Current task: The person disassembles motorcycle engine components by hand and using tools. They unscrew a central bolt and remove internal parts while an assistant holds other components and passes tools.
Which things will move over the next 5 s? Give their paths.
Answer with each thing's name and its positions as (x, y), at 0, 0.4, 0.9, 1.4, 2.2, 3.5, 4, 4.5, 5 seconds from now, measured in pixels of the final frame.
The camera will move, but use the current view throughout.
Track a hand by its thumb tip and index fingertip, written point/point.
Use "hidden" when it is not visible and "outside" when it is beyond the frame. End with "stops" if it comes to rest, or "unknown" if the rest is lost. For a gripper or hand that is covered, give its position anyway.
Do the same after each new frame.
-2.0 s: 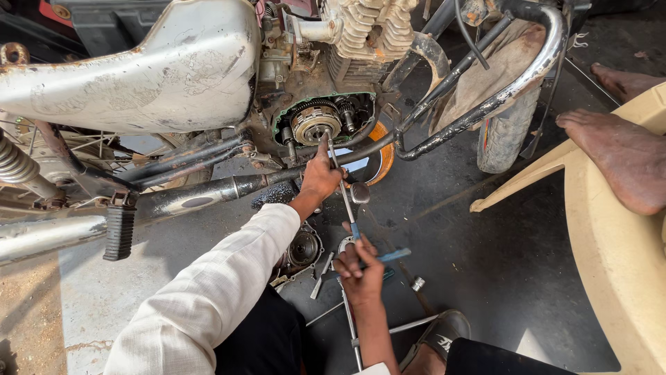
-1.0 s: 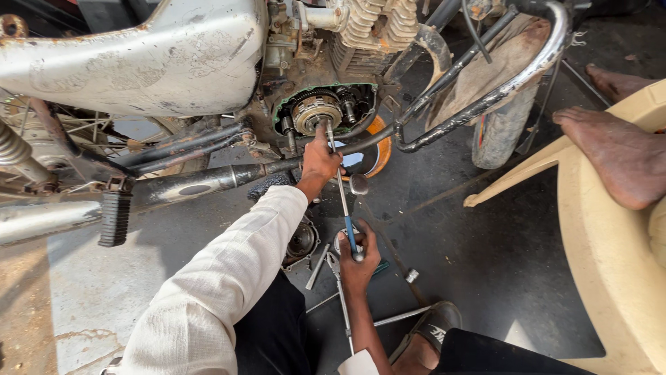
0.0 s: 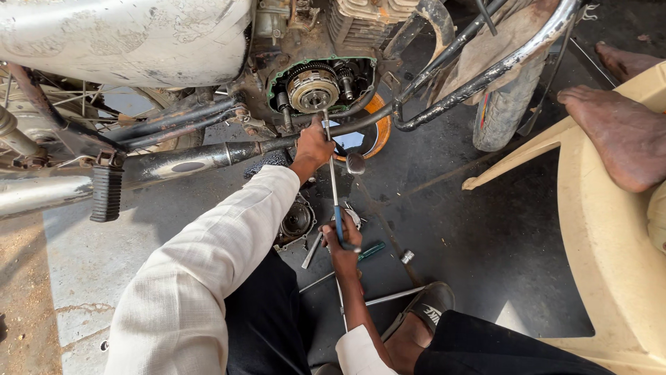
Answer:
left hand: (331, 144)/(319, 112) (335, 142)/(317, 107) (334, 140)/(321, 104) (336, 148)/(329, 140) (334, 147)/(333, 141) (326, 145)/(319, 134) (326, 147)/(316, 127) (323, 142)/(311, 115) (317, 143)/(302, 113)
right hand: (327, 226)/(335, 208) (355, 216)/(342, 204) (356, 216)/(342, 204) (327, 221)/(336, 207) (362, 220)/(335, 210) (334, 220)/(336, 202) (339, 220)/(332, 204) (333, 218)/(336, 200) (347, 218)/(335, 204)

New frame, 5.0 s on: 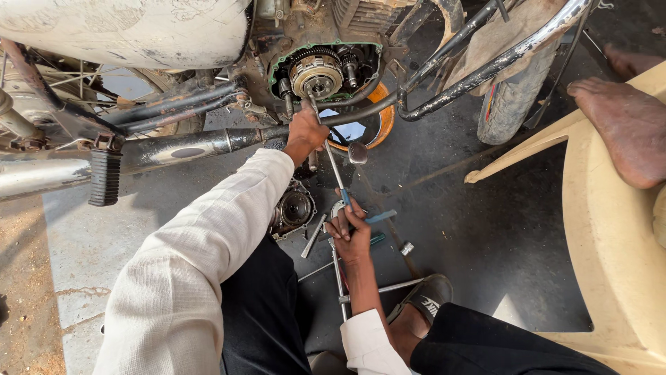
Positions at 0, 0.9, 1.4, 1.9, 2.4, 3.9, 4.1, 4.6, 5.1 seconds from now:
T-handle socket wrench with blue grip: (333, 165) (324, 167) (329, 162) (324, 162) (321, 162) (319, 163) (312, 167) (319, 163) (337, 157)
left hand: (318, 129)/(304, 99) (317, 126)/(303, 91) (315, 124)/(306, 92) (316, 122)/(306, 88) (315, 117)/(304, 89) (313, 106)/(306, 93) (314, 108)/(307, 95) (322, 104)/(315, 90) (326, 104)/(314, 87)
right hand: (348, 206)/(336, 191) (321, 210)/(330, 190) (332, 207)/(331, 189) (326, 207)/(330, 191) (315, 212)/(320, 195) (320, 212)/(332, 185) (302, 216)/(317, 189) (309, 212)/(313, 190) (368, 200)/(334, 181)

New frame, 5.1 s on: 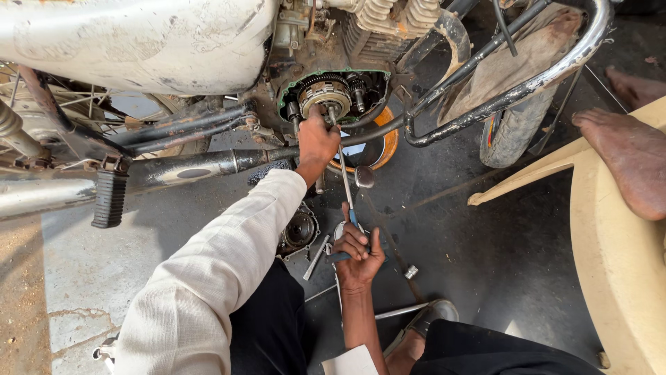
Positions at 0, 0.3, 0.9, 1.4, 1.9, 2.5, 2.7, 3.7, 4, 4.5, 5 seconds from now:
T-handle socket wrench with blue grip: (346, 181) (352, 177) (335, 182) (324, 181) (339, 193) (350, 178) (350, 185) (347, 181) (351, 181) (345, 187) (355, 185)
left hand: (335, 127)/(323, 110) (334, 123)/(321, 111) (332, 125)/(321, 110) (331, 121)/(324, 103) (338, 145)/(330, 125) (343, 148)/(334, 116) (346, 157)/(337, 125) (344, 152)/(331, 117) (347, 149)/(331, 107) (339, 159)/(328, 122) (343, 160)/(331, 118)
right hand: (377, 226)/(342, 206) (382, 223)/(355, 205) (341, 233)/(335, 209) (306, 242)/(329, 199) (331, 253)/(338, 218) (361, 244)/(352, 212) (367, 247)/(351, 217) (347, 243)/(347, 212) (367, 234)/(352, 210) (346, 234)/(352, 215) (372, 231)/(359, 214)

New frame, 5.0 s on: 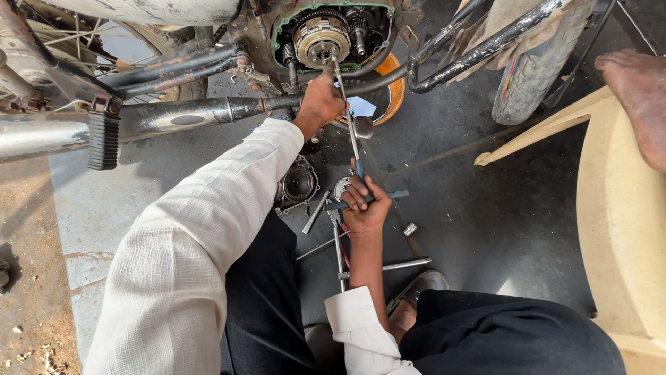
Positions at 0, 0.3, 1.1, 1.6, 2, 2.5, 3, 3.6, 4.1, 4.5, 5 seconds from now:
T-handle socket wrench with blue grip: (352, 133) (340, 133) (344, 136) (345, 131) (345, 130) (333, 137) (336, 139) (335, 136) stops
left hand: (340, 107)/(329, 62) (342, 113)/(327, 86) (346, 136)/(336, 98) (348, 119)/(329, 81) (347, 118)/(335, 109) (335, 113)/(330, 107) (334, 103)/(331, 98) (333, 102)/(330, 97) (323, 100)/(318, 80) (334, 97)/(320, 79) (331, 101)/(313, 70)
right hand: (367, 179)/(354, 163) (336, 182)/(347, 162) (352, 181)/(351, 167) (347, 174)/(348, 164) (351, 174)/(351, 161) (331, 180)/(336, 169) (346, 197)/(328, 183) (341, 183)/(340, 177) (345, 179)/(334, 171) (355, 176)/(345, 171) (355, 175)/(341, 169)

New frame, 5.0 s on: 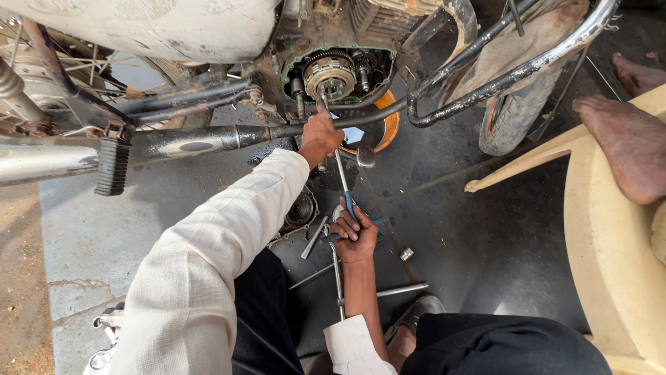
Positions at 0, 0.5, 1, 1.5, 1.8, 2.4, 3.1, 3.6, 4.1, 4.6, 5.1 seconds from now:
T-handle socket wrench with blue grip: (339, 162) (324, 163) (317, 168) (327, 165) (330, 164) (335, 164) (327, 161) (326, 169) (332, 164) (338, 165) (324, 168)
left hand: (333, 133)/(316, 104) (323, 119)/(316, 107) (319, 125)/(314, 107) (324, 124)/(317, 100) (325, 120)/(318, 99) (327, 121)/(318, 100) (323, 115)/(317, 100) (327, 126)/(315, 118) (323, 117)/(316, 101) stops
right hand: (357, 205)/(344, 199) (316, 213)/(320, 193) (297, 223)/(308, 195) (341, 213)/(327, 193) (350, 210)/(334, 190) (360, 208)/(343, 186) (335, 207)/(327, 191) (329, 217)/(338, 199) (337, 215)/(336, 196) (359, 206)/(343, 190) (317, 217)/(324, 194)

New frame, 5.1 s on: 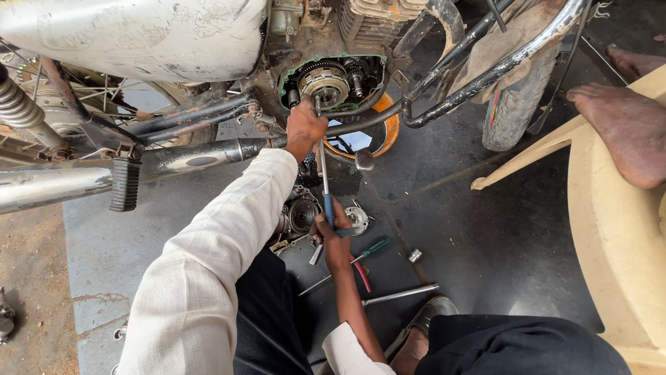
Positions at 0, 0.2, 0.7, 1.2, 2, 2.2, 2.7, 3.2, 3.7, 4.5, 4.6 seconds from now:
T-handle socket wrench with blue grip: (324, 169) (335, 164) (344, 160) (340, 161) (353, 166) (352, 162) (352, 159) (342, 166) (330, 174) (343, 169) (333, 166)
left hand: (317, 119)/(311, 106) (322, 116)/(313, 103) (334, 115)/(323, 101) (330, 114)/(319, 98) (342, 125)/(332, 102) (341, 124)/(330, 100) (339, 122)/(325, 95) (336, 124)/(324, 92) (330, 134)/(324, 104) stops
right hand: (317, 216)/(325, 193) (341, 219)/(337, 189) (358, 212)/(347, 182) (355, 211)/(343, 183) (359, 215)/(356, 189) (366, 213)/(356, 188) (364, 209)/(357, 186) (355, 213)/(343, 192) (319, 218)/(331, 194) (343, 212)/(350, 190) (332, 214)/(344, 190)

